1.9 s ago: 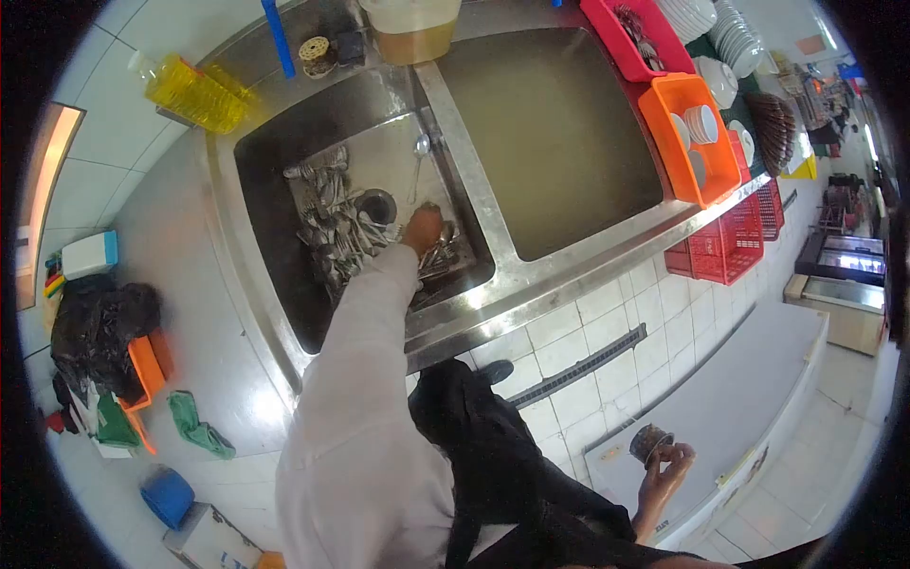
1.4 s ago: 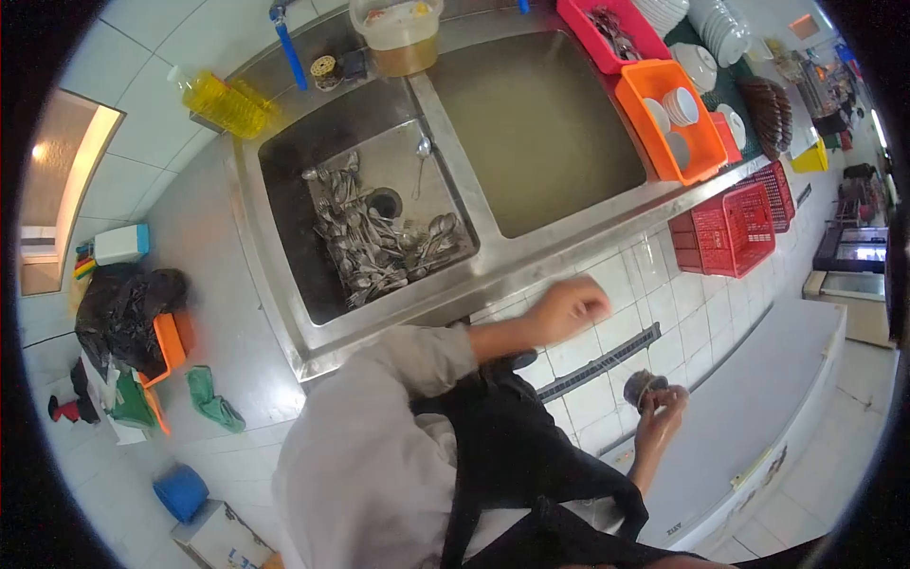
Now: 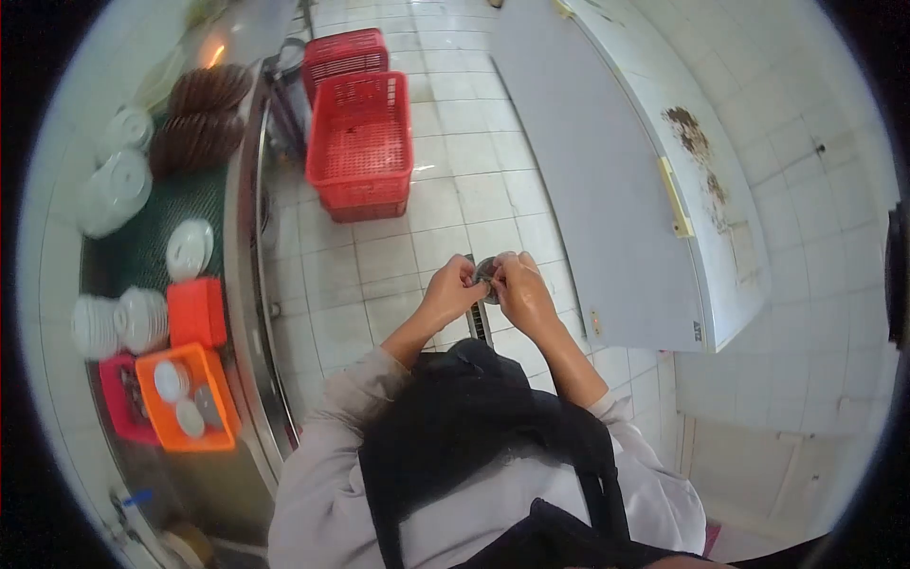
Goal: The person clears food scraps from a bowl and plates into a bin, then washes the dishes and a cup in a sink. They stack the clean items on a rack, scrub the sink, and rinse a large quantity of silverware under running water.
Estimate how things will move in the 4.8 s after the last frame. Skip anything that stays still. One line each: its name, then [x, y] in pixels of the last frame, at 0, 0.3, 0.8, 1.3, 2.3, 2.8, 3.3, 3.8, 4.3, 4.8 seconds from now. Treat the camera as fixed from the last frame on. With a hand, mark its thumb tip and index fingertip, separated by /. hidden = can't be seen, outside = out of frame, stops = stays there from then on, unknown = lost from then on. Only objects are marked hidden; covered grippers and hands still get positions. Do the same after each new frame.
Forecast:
metal sink strainer basket: [489, 277] [518, 197] [496, 93] [503, 45] outside outside outside outside outside outside
left hand: [486, 285]/[473, 277] [512, 203]/[499, 195] [486, 96]/[479, 94] [494, 43]/[490, 42] outside outside outside outside outside outside
right hand: [499, 283]/[500, 267] [528, 201]/[531, 185] [505, 97]/[507, 80] [582, 92]/[585, 97] outside outside outside outside outside outside

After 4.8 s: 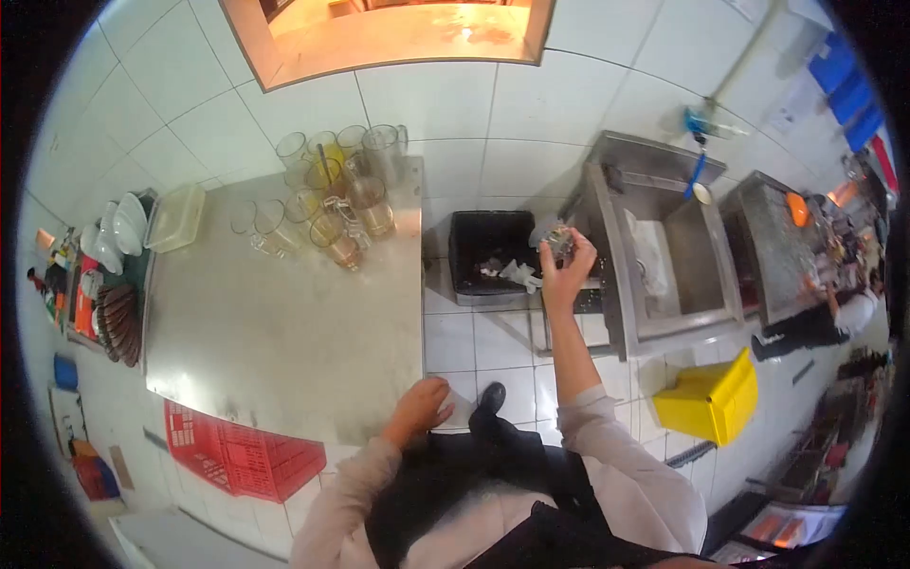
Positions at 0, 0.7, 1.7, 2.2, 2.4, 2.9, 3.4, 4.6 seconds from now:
metal sink strainer basket: [560, 245] [496, 240] [490, 266] [528, 262] [535, 266] [453, 328] [232, 436] [129, 477]
left hand: [451, 406]/[446, 390] [453, 404]/[445, 389] [451, 400]/[443, 384] [450, 396]/[442, 381] [447, 398]/[441, 386] [315, 548]/[313, 545] [259, 545]/[256, 542] [179, 561]/[180, 560]
right hand: [545, 246]/[571, 232] [496, 246]/[500, 230] [488, 280]/[488, 265] [540, 259]/[527, 259] [546, 274]/[528, 259] [476, 351]/[437, 303] [242, 465]/[217, 399] [129, 480]/[130, 474]

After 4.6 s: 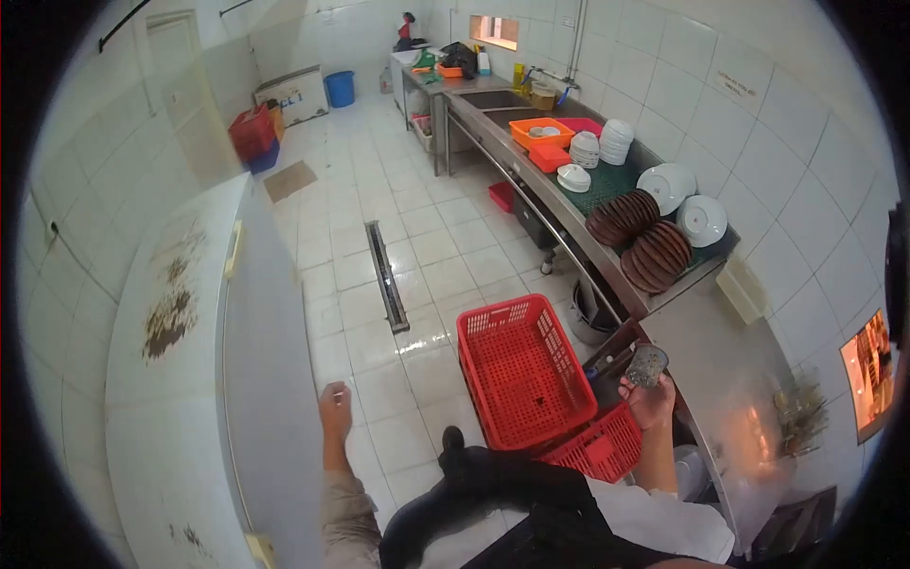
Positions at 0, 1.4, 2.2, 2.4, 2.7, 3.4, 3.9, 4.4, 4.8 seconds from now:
metal sink strainer basket: [647, 366] [513, 175] [479, 126] [491, 128] [493, 115] [491, 111] [495, 132] stops
left hand: [344, 390]/[342, 388] [371, 222]/[370, 228] [383, 200]/[381, 204] [412, 148]/[410, 151] [412, 160]/[409, 164] [440, 106]/[441, 105] [470, 96]/[471, 93] stops
right hand: [665, 376]/[643, 362] [528, 174]/[523, 177] [485, 126]/[482, 132] [497, 129]/[493, 135] [499, 114]/[498, 121] [486, 113]/[495, 116] [493, 134]/[495, 136] [492, 132]/[500, 133] [508, 111]/[515, 110]

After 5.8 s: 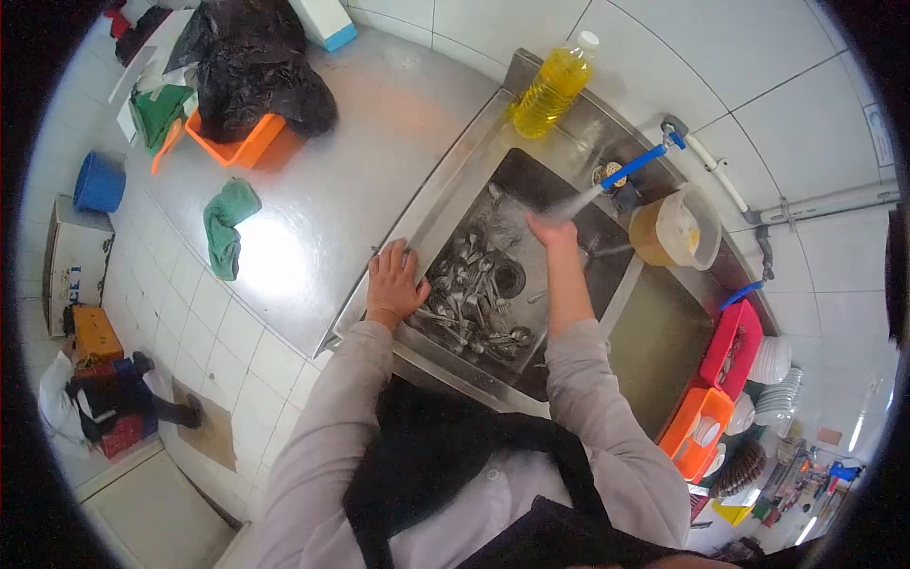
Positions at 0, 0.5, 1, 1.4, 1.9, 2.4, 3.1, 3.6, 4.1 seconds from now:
right hand: [569, 211]/[550, 202] [581, 186]/[573, 190] [569, 188]/[586, 192] [646, 148]/[638, 151] [641, 135]/[637, 148] [637, 136]/[637, 152] stops

